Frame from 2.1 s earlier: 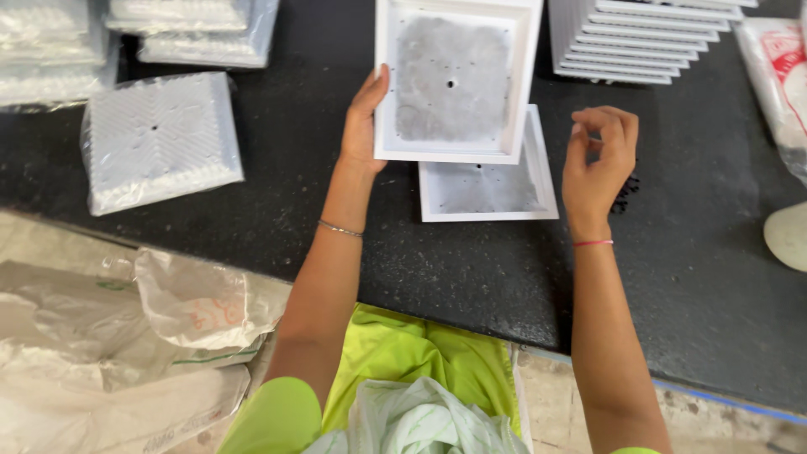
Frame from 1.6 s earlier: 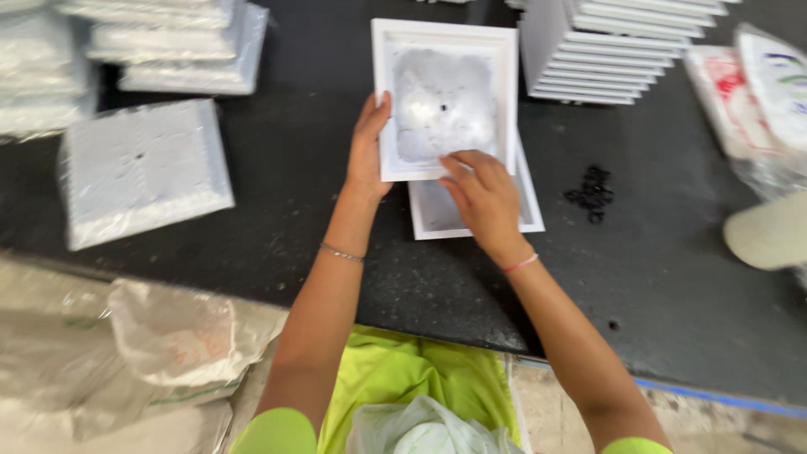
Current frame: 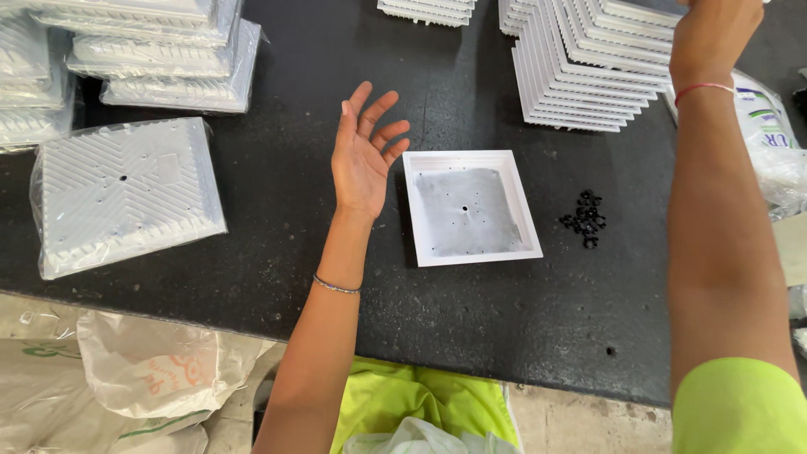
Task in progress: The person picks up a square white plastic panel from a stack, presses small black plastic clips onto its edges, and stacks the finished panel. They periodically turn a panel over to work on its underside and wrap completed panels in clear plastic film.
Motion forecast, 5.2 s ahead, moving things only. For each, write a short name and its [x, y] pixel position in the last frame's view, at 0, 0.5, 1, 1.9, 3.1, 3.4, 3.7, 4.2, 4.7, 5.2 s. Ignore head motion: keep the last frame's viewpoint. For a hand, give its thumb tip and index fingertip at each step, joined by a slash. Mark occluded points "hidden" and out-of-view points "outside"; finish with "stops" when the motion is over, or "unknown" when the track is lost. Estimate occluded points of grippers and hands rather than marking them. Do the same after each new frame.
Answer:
square white plastic panel: [469, 208] [469, 208] [469, 208] [478, 186] [493, 156] [491, 158] [490, 159] [492, 168] [541, 188] [504, 169]
left hand: [342, 108]/[368, 84] [340, 109]/[372, 85] [368, 120]/[378, 113] [416, 169]/[413, 169] [418, 165]/[419, 130] [417, 161]/[421, 130] [419, 163]/[423, 130] [422, 168]/[424, 118] [441, 160]/[451, 154] [427, 156]/[429, 150]

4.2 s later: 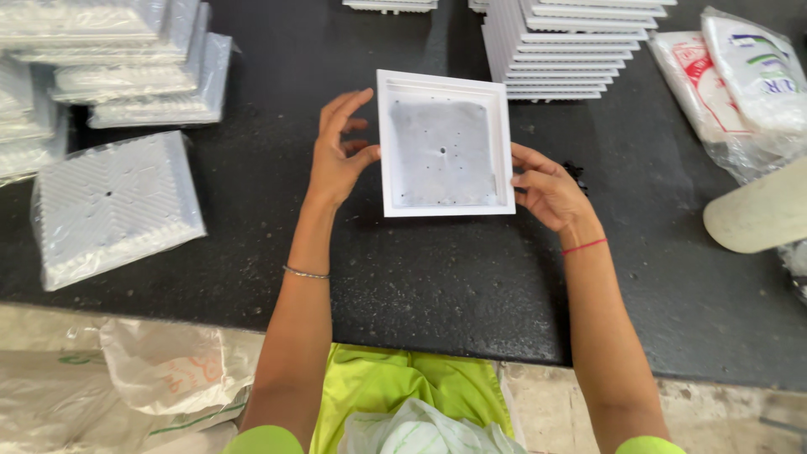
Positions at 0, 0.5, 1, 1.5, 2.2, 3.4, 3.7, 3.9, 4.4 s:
square white plastic panel: [444, 146] [490, 161] [462, 146] [440, 183] [433, 194] stops
small black plastic clip: hidden hidden hidden hidden hidden [561, 150] [480, 169] [443, 186] [436, 188]
left hand: [384, 155]/[376, 105] [396, 145]/[402, 137] [394, 143]/[397, 137] [395, 165]/[382, 159] [390, 177]/[378, 167] [391, 170]/[384, 168] stops
right hand: [516, 182]/[502, 147] [558, 153]/[545, 150] [526, 157]/[519, 146] [500, 176]/[494, 170] [593, 161]/[594, 150] [563, 158]/[566, 148] [484, 173]/[484, 162] [449, 189]/[445, 178] [441, 190]/[435, 181]

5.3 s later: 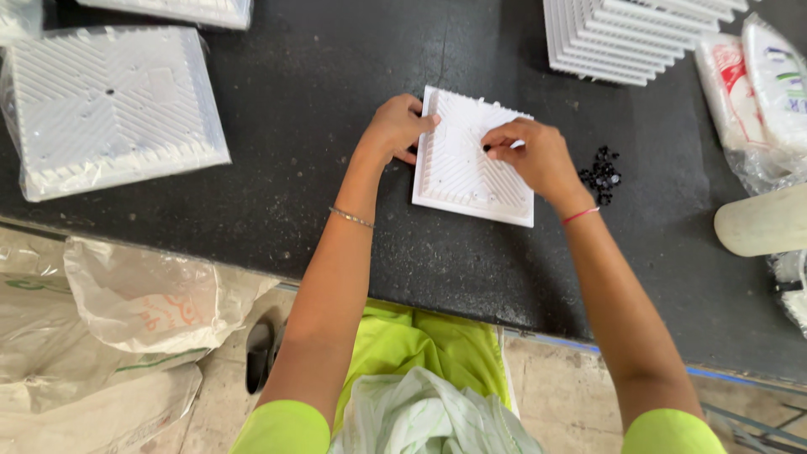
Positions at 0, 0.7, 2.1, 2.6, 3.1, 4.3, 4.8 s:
square white plastic panel: [477, 155] [477, 155] [485, 147] [503, 130] [495, 111] [487, 90] [478, 88]
small black plastic clip: [487, 148] [485, 149] [492, 142] [500, 137] [498, 108] hidden hidden
left hand: [438, 120]/[425, 114] [436, 116]/[423, 112] [451, 134]/[440, 92] [456, 127]/[450, 64] [443, 100]/[428, 54] [374, 35]/[421, 47] [367, 51]/[407, 50]
right hand: [491, 153]/[487, 138] [492, 150]/[485, 81] [549, 148]/[542, 141] [550, 169]/[536, 159] [549, 139]/[538, 132] [536, 149]/[522, 143] [524, 149]/[516, 144]

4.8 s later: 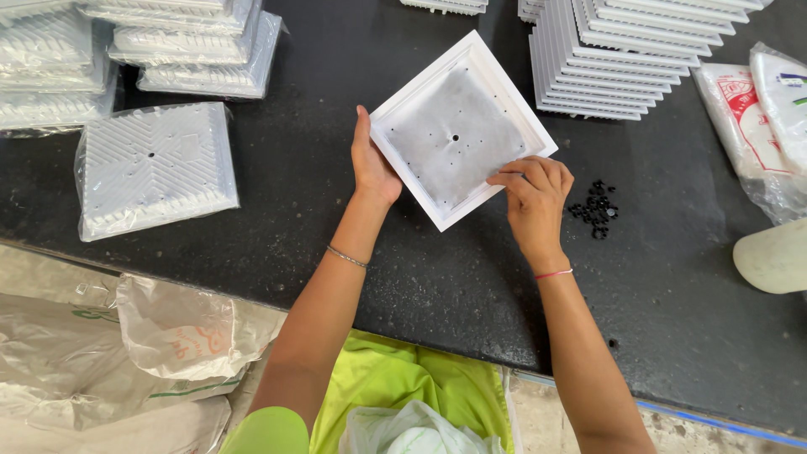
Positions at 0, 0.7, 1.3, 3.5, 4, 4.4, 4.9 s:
square white plastic panel: [458, 132] [424, 116] [417, 109] hidden hidden outside hidden
left hand: [357, 108]/[398, 104] [322, 121]/[358, 104] [314, 120]/[349, 102] [316, 87]/[350, 69] [321, 88]/[354, 72] [328, 89]/[357, 75] [359, 86]/[368, 79]
right hand: [505, 185]/[494, 181] [543, 173]/[542, 148] [521, 174]/[515, 157] unknown

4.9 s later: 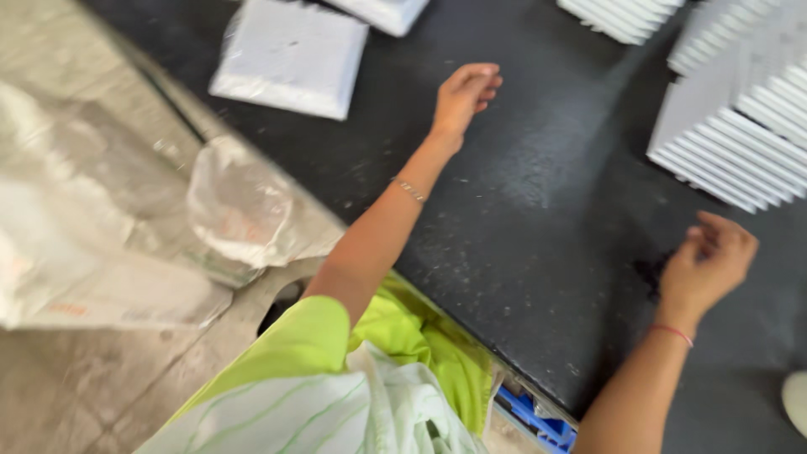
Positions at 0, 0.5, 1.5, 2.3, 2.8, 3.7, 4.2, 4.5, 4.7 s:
bundle of white plastic panels: [293, 55] [374, 99] [534, 184] [526, 172] [553, 169] [543, 183] [535, 178] stops
clear plastic bag: [290, 57] [372, 99] [533, 183] [526, 171] [555, 166] [544, 183] [539, 180] [543, 184] [545, 183]
right hand: [698, 243]/[698, 226] [661, 229]/[653, 218] [608, 217]/[601, 215] [572, 218]/[562, 212] [603, 206]/[608, 194] [608, 209]/[603, 204] [598, 234]/[607, 195] [603, 234]/[622, 209] [592, 228]/[606, 215]

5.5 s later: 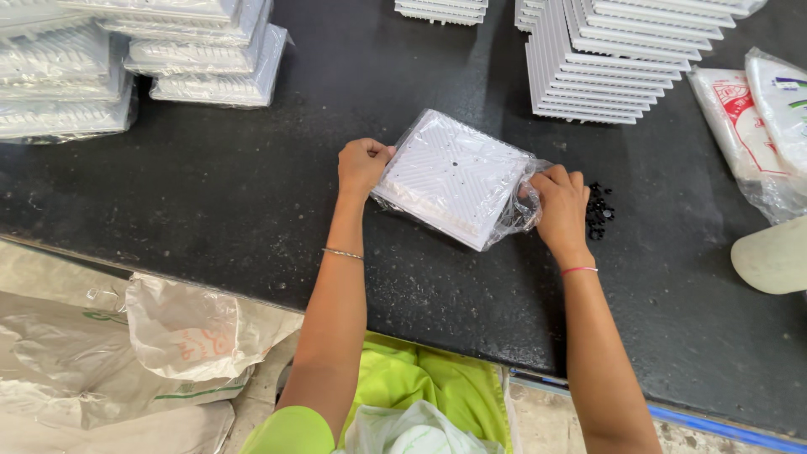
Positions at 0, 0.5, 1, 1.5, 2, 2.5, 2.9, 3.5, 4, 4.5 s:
bundle of white plastic panels: [454, 175] [447, 175] [438, 174] [430, 172] [432, 173] [460, 182] [482, 177] [490, 177] [497, 171] [512, 163]
clear plastic bag: [460, 178] [452, 177] [445, 176] [439, 175] [440, 177] [455, 183] [372, 161] [319, 170] [281, 171] [190, 209]
left hand: [393, 146]/[388, 151] [378, 146]/[371, 150] [368, 146]/[361, 151] [357, 143]/[351, 150] [359, 146]/[353, 152] [387, 166]/[386, 165] [302, 138]/[302, 139] [368, 149]/[320, 107] [294, 153]/[281, 141] [160, 234]/[120, 221]
right hand: [540, 195]/[526, 190] [542, 202]/[528, 196] [517, 195]/[516, 185] [508, 214]/[503, 198] [522, 209]/[511, 204] [521, 195]/[517, 195] [544, 191]/[536, 192] [553, 190]/[545, 190] [559, 185]/[553, 184] [569, 165]/[554, 165]

